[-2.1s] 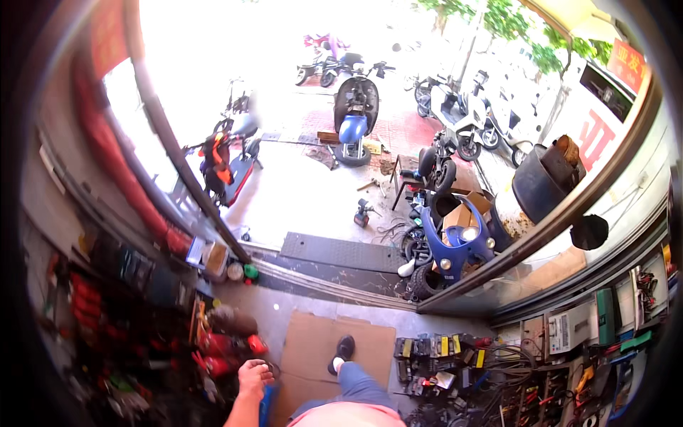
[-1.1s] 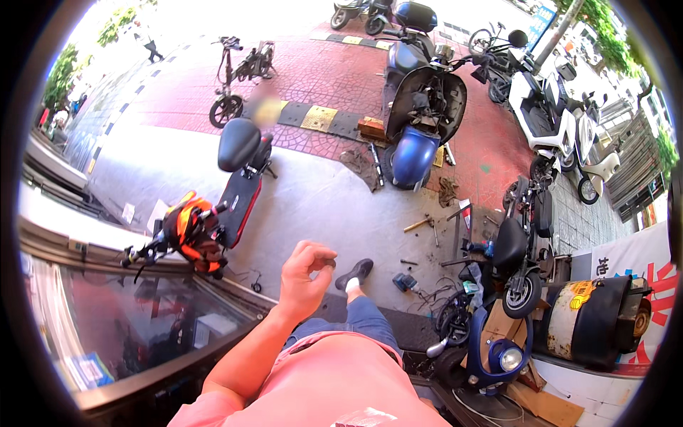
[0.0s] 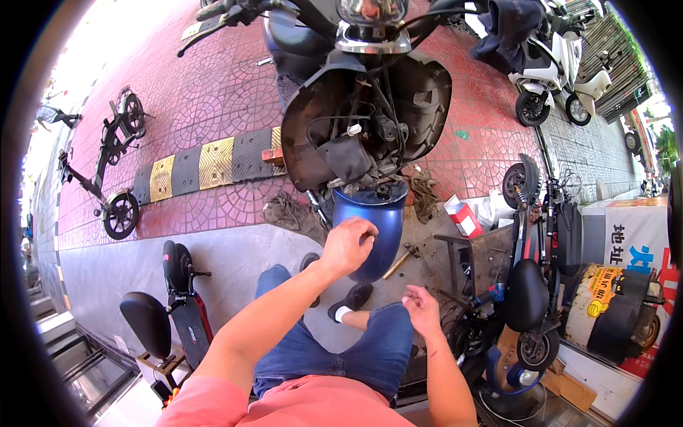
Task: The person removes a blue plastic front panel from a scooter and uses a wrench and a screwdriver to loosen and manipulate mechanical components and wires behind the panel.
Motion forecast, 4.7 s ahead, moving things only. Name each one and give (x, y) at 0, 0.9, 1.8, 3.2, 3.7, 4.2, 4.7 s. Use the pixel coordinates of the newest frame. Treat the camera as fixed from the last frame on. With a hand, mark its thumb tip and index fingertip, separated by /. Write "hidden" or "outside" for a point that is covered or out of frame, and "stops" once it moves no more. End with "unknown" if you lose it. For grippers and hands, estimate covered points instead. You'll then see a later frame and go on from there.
left hand: (367, 240)/(370, 236) (344, 183)/(341, 179) (349, 190)/(352, 180) (359, 178)/(356, 170) (355, 180)/(355, 172) stops
right hand: (404, 300)/(408, 289) (399, 232)/(397, 228) (372, 208)/(369, 187) (366, 203)/(358, 183) (381, 209)/(371, 190) (486, 248)/(488, 240) (490, 255)/(493, 248)

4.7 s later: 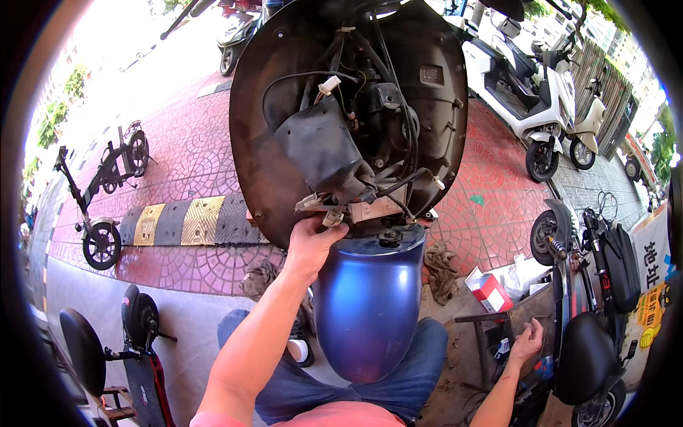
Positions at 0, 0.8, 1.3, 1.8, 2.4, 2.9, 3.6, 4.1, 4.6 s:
blue plastic front fender: (368, 305) (368, 306) (366, 306) (368, 305) (369, 302) (370, 300) (369, 296) (379, 312) (383, 299)
left hand: (345, 227)/(345, 221) (345, 229)/(343, 224) (342, 229)/(341, 222) (343, 232)/(343, 225) (344, 232)/(340, 228) (341, 231)/(342, 225) (331, 240)/(334, 231) (320, 261)/(322, 248) (344, 263)/(347, 245)
right hand: (530, 328)/(534, 318) (532, 333)/(536, 326) (529, 332)/(533, 326) (529, 333)/(533, 327) (529, 334)/(533, 329) (530, 336)/(533, 332) (534, 339)/(538, 335) stops

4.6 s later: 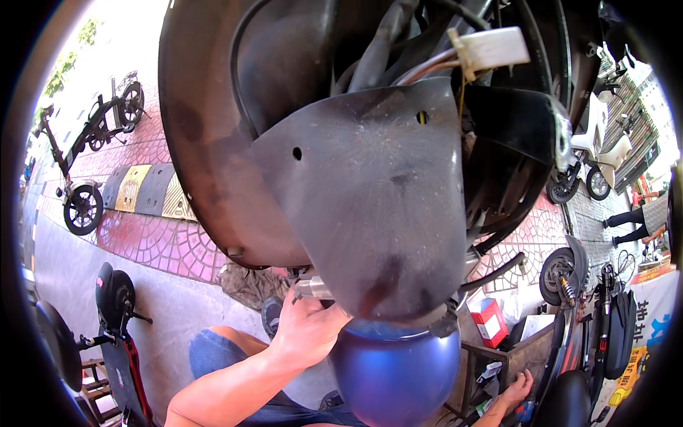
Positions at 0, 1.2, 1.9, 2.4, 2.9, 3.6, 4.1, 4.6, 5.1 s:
blue plastic front fender: (395, 370) (397, 361) (400, 357) (406, 357) (402, 357) stops
left hand: (350, 313)/(357, 291) (360, 289)/(364, 268) (356, 274)/(370, 255) (351, 255)/(359, 243) (356, 271)/(368, 257) (339, 280)/(346, 259) (362, 284)/(364, 275) (378, 290)/(374, 266) (374, 295)/(369, 275)
right hand: (522, 375)/(526, 370) (406, 414)/(469, 368) (413, 421)/(446, 380) (430, 416)/(455, 381) (422, 419)/(451, 378) (419, 419)/(450, 375) (418, 422)/(452, 377) (418, 420)/(451, 375) (415, 415)/(449, 370)

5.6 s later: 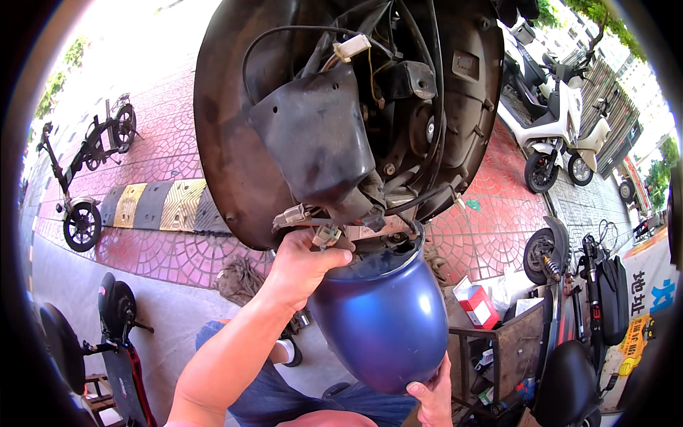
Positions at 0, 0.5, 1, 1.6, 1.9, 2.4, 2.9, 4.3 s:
left hand: (349, 255)/(348, 242) (354, 256)/(345, 244) (351, 253)/(349, 249) (350, 258)/(345, 246) (352, 258)/(345, 250) (348, 257)/(339, 255) (332, 252)/(329, 232) (325, 252)/(324, 223)

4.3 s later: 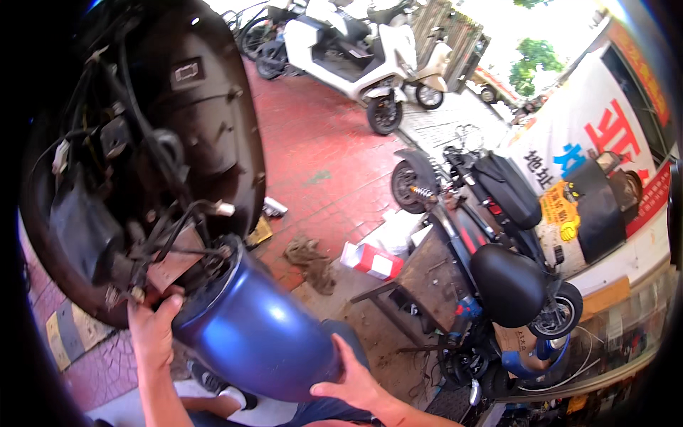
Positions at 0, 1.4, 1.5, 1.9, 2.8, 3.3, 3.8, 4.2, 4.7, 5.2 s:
blue plastic front fender: (259, 332) (262, 336) (263, 338) (261, 335) (258, 343) (256, 348) (250, 347) (248, 349) (266, 322) (265, 336)
small metal wrench: hidden hidden (446, 254) (259, 278) (236, 284) (228, 286) (234, 292) (239, 300) (210, 318) (182, 335)
left hand: (177, 300)/(166, 275) (185, 291)/(192, 283) (184, 293)/(193, 284) (188, 294)/(196, 281) (214, 316)/(198, 286) (222, 324)/(196, 285) (230, 329)/(208, 286) (231, 333)/(214, 286) (217, 322)/(211, 294) (223, 327)/(204, 287)
right hand: (312, 387)/(338, 337) (436, 266)/(438, 259) (443, 255)/(445, 249) (308, 264)/(297, 249) (280, 282)/(264, 273) (249, 290)/(227, 279) (259, 301)/(239, 288) (258, 318)/(243, 298) (195, 348)/(199, 340) (171, 341)/(174, 336)

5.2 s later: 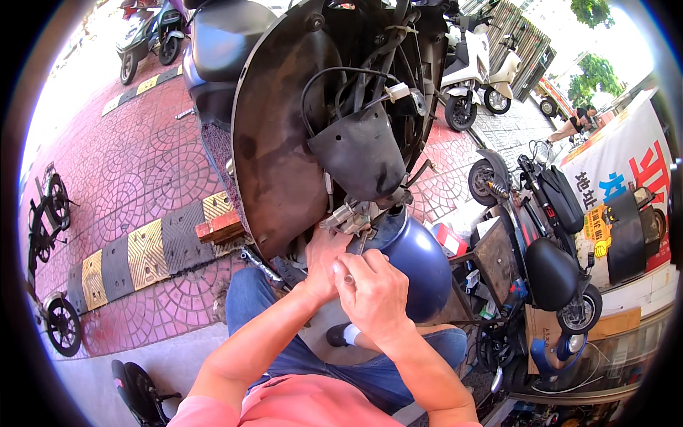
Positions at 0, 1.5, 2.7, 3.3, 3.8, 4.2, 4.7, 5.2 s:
blue plastic front fender: (414, 265) (388, 285) (377, 291) (385, 289) stops
small metal wrench: (356, 259) hidden hidden (382, 245) (387, 239) (381, 242) stops
right hand: (340, 266)/(345, 261) (387, 254)/(385, 246) (381, 261)/(386, 250) (391, 253)/(391, 241) (402, 251)/(398, 239) (385, 244)/(386, 236) (373, 243)/(377, 238) (374, 243)/(378, 239)

